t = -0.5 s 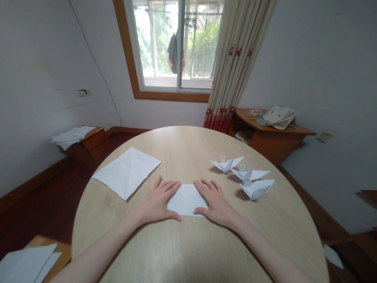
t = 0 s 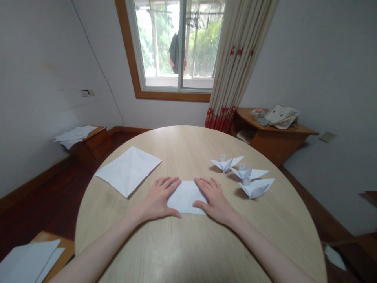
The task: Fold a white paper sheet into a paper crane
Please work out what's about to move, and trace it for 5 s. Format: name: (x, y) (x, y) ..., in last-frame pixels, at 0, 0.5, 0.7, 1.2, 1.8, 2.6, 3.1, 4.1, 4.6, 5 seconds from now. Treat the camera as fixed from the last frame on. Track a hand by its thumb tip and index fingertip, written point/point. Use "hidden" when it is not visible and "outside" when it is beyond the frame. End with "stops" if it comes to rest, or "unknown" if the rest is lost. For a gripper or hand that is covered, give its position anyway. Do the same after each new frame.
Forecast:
white paper sheet: (187, 197) (188, 198) (188, 196) (188, 195) (188, 196) (185, 220) (186, 215) (185, 205) (183, 198) (183, 198)
left hand: (181, 220)/(183, 181) (183, 218)/(183, 178) (183, 213)/(183, 177) (183, 204)/(182, 175) (162, 189)/(170, 173) (172, 198)/(179, 185) (181, 207)/(181, 192) (177, 202)/(186, 185) (168, 193)/(179, 183) (173, 199)/(183, 190)
right hand: (193, 201)/(191, 180) (197, 197)/(194, 175) (198, 197)/(196, 175) (200, 196)/(196, 175) (222, 191)/(217, 175) (192, 212)/(187, 193) (191, 210)/(188, 190) (193, 211)/(189, 189) (193, 217)/(186, 194) (195, 239)/(188, 194)

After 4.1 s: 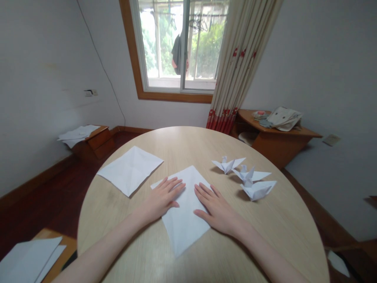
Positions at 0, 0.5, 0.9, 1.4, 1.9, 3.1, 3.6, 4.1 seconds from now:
white paper sheet: (186, 205) (184, 198) (185, 199) (186, 199) (186, 200) (185, 199) (186, 197) (188, 189)
left hand: (179, 203)/(187, 185) (169, 193)/(181, 183) (175, 199)/(184, 190) (173, 242)/(184, 193) (174, 236)/(185, 194) (173, 239)/(185, 194) (172, 233)/(186, 200) (167, 210)/(176, 209)
right hand: (195, 211)/(190, 190) (194, 217)/(188, 194) (196, 239)/(190, 194) (199, 247)/(191, 194) (199, 238)/(191, 195) (195, 242)/(187, 198) (200, 230)/(190, 209) (205, 204)/(198, 206)

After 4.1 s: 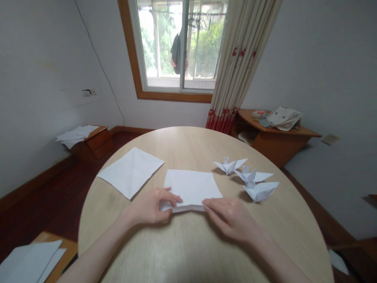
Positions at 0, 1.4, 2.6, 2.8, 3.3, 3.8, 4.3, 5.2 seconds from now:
left hand: (170, 213)/(179, 212) (174, 192)/(179, 177) (188, 206)/(186, 189) (188, 207)/(187, 188) (189, 209)/(187, 186) (181, 211)/(188, 187) (173, 214)/(178, 180) (175, 196)/(179, 177)
right hand: (208, 207)/(201, 209) (207, 200)/(195, 189) (194, 206)/(192, 189) (193, 206)/(191, 189) (194, 206)/(191, 189) (200, 207)/(194, 190) (207, 207)/(204, 183) (208, 203)/(205, 175)

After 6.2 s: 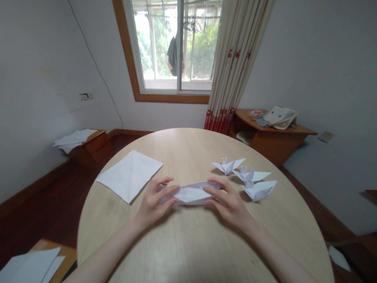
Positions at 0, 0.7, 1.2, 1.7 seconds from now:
left hand: (177, 197)/(179, 186) (179, 201)/(181, 192) (177, 200)/(178, 200) (175, 197)/(182, 189)
right hand: (210, 197)/(203, 188) (211, 197)/(208, 199) (210, 200)/(202, 196) (209, 201)/(201, 187)

